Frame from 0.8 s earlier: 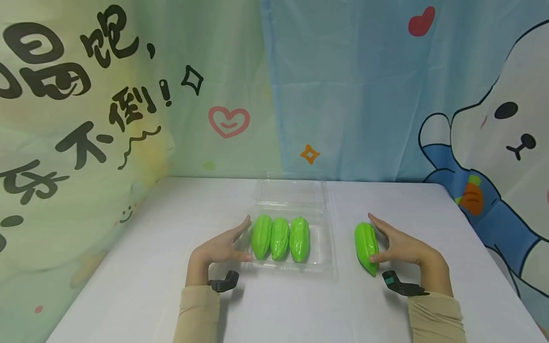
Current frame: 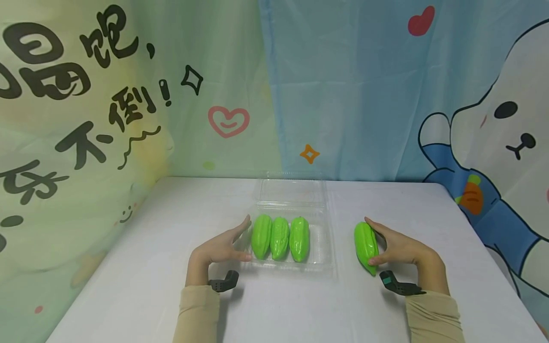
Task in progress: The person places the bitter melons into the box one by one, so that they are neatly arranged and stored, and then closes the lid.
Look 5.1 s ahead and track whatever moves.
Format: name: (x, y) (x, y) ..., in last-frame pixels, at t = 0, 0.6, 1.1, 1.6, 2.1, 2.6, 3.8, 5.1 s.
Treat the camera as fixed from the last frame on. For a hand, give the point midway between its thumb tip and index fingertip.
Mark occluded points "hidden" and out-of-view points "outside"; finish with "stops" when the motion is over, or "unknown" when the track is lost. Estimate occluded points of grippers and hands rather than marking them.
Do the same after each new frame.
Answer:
green bitter melon: (366, 247) (365, 246) (366, 245) (365, 239) (359, 232) (346, 228) (319, 231) (316, 236)

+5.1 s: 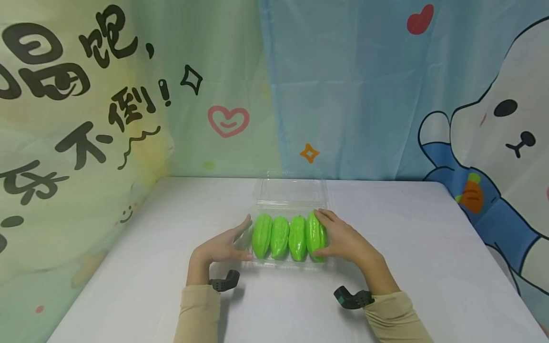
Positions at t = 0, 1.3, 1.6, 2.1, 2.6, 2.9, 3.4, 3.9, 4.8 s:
right hand: (319, 230) (317, 236) (318, 235) (317, 236) (311, 227) (289, 226) (282, 233) (282, 234) (300, 232)

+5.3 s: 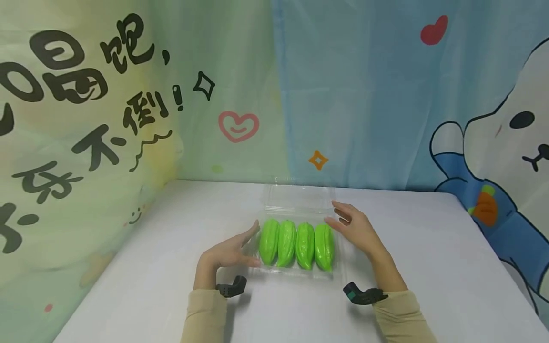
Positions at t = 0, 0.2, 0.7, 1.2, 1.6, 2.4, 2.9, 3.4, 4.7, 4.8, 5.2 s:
right hand: (333, 210) (346, 202) (344, 203) (338, 203) (336, 204) (338, 202) (340, 198) (340, 198) (347, 209) (345, 212) (345, 218)

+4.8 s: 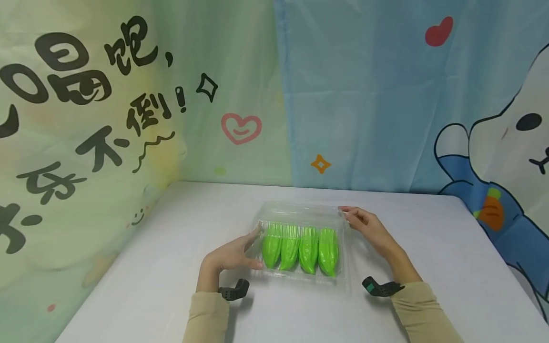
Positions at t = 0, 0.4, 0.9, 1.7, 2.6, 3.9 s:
left hand: (270, 243) (270, 242) (265, 223) (263, 231) (262, 244) (264, 263)
right hand: (349, 214) (348, 221) (347, 222) (345, 237) (352, 248) (353, 274)

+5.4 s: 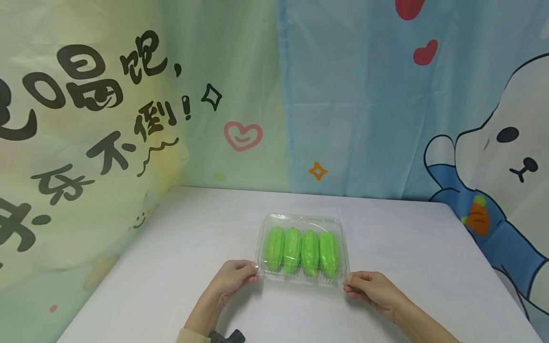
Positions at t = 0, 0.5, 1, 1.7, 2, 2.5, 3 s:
left hand: (265, 265) (266, 263) (266, 263) (264, 260) (258, 256) (257, 247) (259, 241)
right hand: (350, 277) (350, 276) (347, 276) (353, 268) (357, 263) (358, 254) (357, 247)

